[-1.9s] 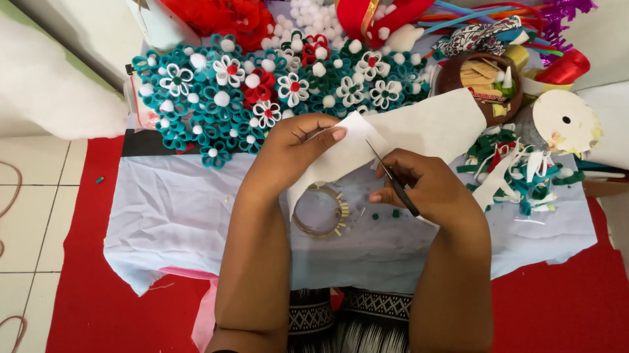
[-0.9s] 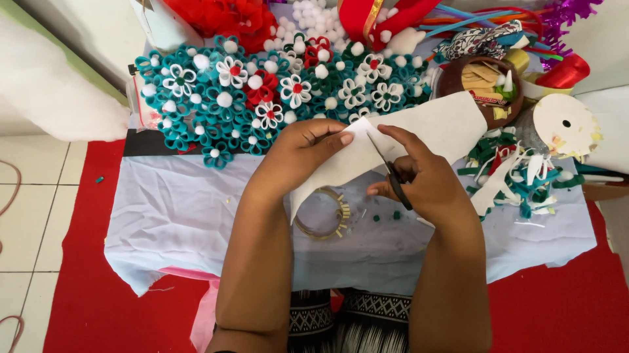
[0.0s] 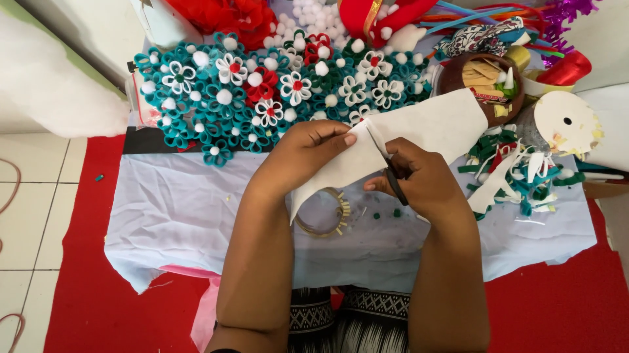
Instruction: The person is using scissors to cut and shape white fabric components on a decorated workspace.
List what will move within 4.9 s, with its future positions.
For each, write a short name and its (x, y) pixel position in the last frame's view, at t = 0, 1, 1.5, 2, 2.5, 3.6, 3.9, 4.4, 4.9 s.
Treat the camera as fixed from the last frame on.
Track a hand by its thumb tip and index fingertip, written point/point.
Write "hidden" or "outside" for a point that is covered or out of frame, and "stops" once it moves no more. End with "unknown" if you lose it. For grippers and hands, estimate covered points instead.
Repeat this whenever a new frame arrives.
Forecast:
black-handled scissors: (389, 165) (388, 169) (387, 169) (460, 140) (537, 173) (464, 141) (437, 145) (442, 139) (420, 149)
rectangular white fabric strip: (336, 167) (334, 170) (333, 175) (332, 170) (335, 161) (346, 173) (360, 172) (351, 125) (372, 127)
left hand: (353, 140)/(362, 142) (353, 144)/(364, 145) (354, 149)/(364, 151) (350, 144)/(359, 145) (345, 130)/(353, 136) (362, 156)/(373, 135) (365, 169)/(372, 147) (315, 101)/(297, 59) (358, 126)/(357, 90)
right hand: (362, 180)/(374, 161) (367, 186)/(385, 172) (367, 185)/(381, 174) (421, 142)/(445, 133) (501, 171)/(546, 148) (413, 150)/(446, 128) (403, 142)/(430, 137) (408, 151)/(428, 140) (386, 146)/(408, 140)

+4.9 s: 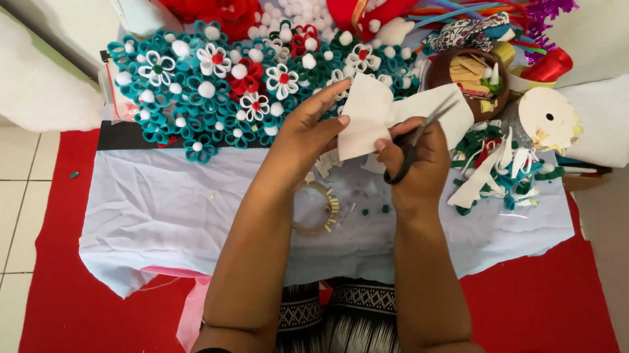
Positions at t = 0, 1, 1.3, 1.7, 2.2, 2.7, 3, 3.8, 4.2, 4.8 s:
black-handled scissors: (412, 140) (371, 151) (383, 146) (375, 173) (368, 172) (369, 170) (369, 169) (370, 171) (371, 169) (370, 165)
rectangular white fabric strip: (364, 118) (309, 94) (312, 92) (280, 83) (292, 87) (294, 87) (293, 86) (300, 88) stops
left hand: (349, 117)/(348, 80) (320, 112)/(301, 52) (334, 127)/(296, 45) (313, 115)/(249, 36) (324, 119)/(272, 44) (323, 122)/(274, 41) (323, 119)/(271, 43) (328, 121)/(281, 45) stops
right hand: (377, 138)/(399, 131) (343, 161)/(356, 152) (352, 153)/(369, 143) (347, 183)/(361, 171) (347, 191)/(358, 180) (347, 189)/(360, 180) (347, 189)/(360, 178) (347, 189)/(357, 174) (346, 185)/(356, 171) (344, 185)/(359, 171)

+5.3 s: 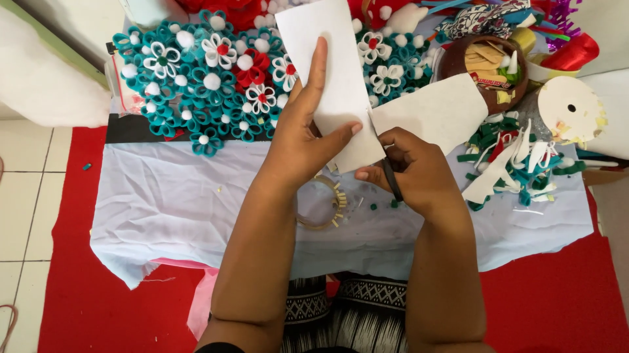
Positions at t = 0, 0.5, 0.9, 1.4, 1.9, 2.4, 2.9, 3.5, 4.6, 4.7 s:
black-handled scissors: (385, 160) (384, 159) (388, 153) (386, 162) (385, 163) (384, 157) (383, 157) (386, 157) (384, 140) (389, 137)
rectangular white fabric strip: (331, 86) (326, 85) (324, 83) (332, 87) (330, 87) (329, 86) (329, 85) (335, 88) (344, 89) (352, 94)
left hand: (356, 123)/(319, 41) (353, 119)/(314, 37) (349, 118)/(311, 38) (357, 125)/(321, 41) (355, 123)/(317, 40) (355, 124)/(318, 40) (355, 123)/(318, 39) (358, 127)/(323, 43) (367, 127)/(332, 42) (374, 133)/(347, 48)
right hand: (356, 173)/(372, 157) (357, 174)/(378, 158) (367, 171)/(375, 148) (361, 175)/(373, 165) (360, 174)/(371, 167) (361, 169)/(383, 165) (358, 169)/(381, 166) (358, 165)/(389, 164) (360, 154)/(377, 152) (369, 155)/(381, 153)

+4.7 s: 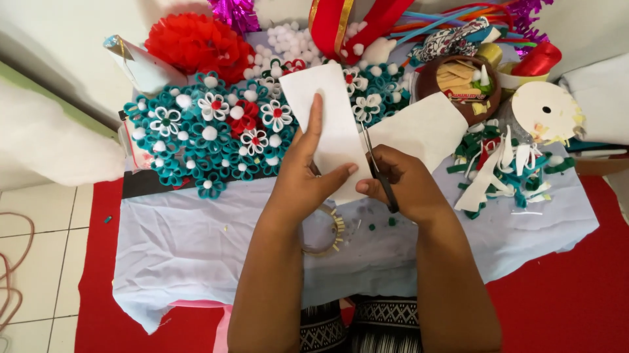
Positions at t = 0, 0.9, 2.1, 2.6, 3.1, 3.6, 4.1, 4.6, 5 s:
black-handled scissors: (372, 163) (411, 168) (401, 160) (400, 159) (399, 158) (407, 158) (405, 154) (414, 147) (422, 142)
rectangular white fabric strip: (328, 132) (380, 160) (372, 150) (372, 150) (372, 150) (377, 157) (376, 155) (374, 151) (329, 121)
left hand: (354, 163)/(318, 94) (394, 204)/(376, 119) (382, 180)/(366, 116) (382, 180)/(367, 115) (382, 179)/(367, 115) (386, 186)/(374, 120) (385, 184)/(374, 120) (385, 180)/(372, 118) (342, 152)/(310, 100)
right hand: (356, 182)/(368, 178) (383, 172)/(389, 166) (378, 164)/(380, 161) (373, 164)/(378, 157) (372, 163)/(377, 154) (380, 157)/(380, 152) (377, 157)/(384, 154) (384, 149)/(398, 151) (382, 155)/(398, 132)

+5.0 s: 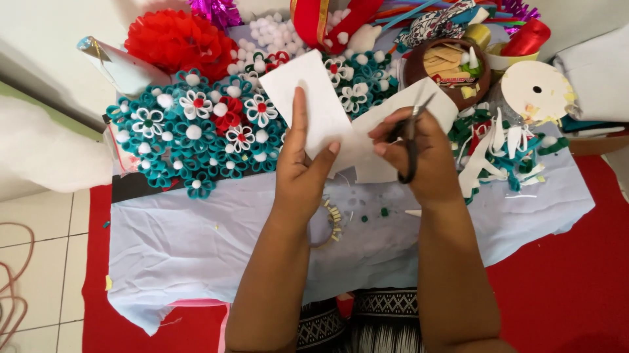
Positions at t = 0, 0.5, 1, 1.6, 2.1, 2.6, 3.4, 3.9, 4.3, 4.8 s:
black-handled scissors: (411, 129) (373, 145) (435, 122) (445, 125) (425, 136) (406, 134) (362, 166) (361, 162) (361, 160) (365, 158)
rectangular white fabric strip: (314, 113) (289, 119) (357, 185) (352, 141) (352, 147) (327, 128) (306, 121) (304, 119) (302, 119) (317, 125)
left hand: (330, 144)/(294, 92) (302, 130)/(260, 91) (356, 196)/(356, 121) (294, 141)/(288, 102) (362, 160)/(327, 105) (321, 129)/(316, 116) (322, 132)/(300, 114) (321, 131)/(298, 113) (318, 131)/(297, 113) (330, 138)/(311, 114)
right hand: (371, 145)/(387, 120) (351, 159)/(363, 141) (436, 127)/(416, 118) (408, 123)/(443, 121) (384, 138)/(414, 132) (372, 138)/(395, 128) (339, 182)/(349, 168) (340, 178)/(351, 166) (337, 177)/(349, 164) (343, 172)/(356, 159)

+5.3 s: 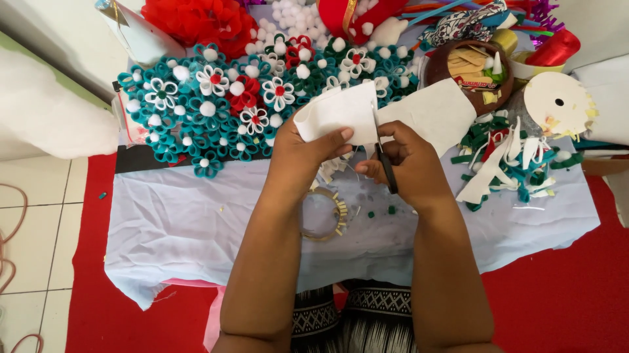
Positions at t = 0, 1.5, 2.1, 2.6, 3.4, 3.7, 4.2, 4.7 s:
black-handled scissors: (380, 150) (388, 145) (520, 140) (522, 143) (442, 119) (407, 137) (382, 152) (401, 137)
rectangular white fabric strip: (339, 115) (351, 122) (339, 118) (336, 118) (358, 116) (336, 112) (322, 115) (332, 100)
left hand: (352, 129)/(334, 103) (366, 139)/(353, 110) (336, 118)/(341, 104) (333, 117)/(338, 100) (329, 110)/(312, 76) (303, 105)/(278, 75) (319, 116)/(289, 62) (350, 131)/(311, 66)
right hand: (352, 163)/(367, 143) (364, 155)/(388, 110) (485, 134)/(520, 102) (479, 142)/(547, 103) (407, 122)/(426, 112) (379, 146)/(390, 132) (363, 165)/(368, 153) (371, 152)/(382, 139)

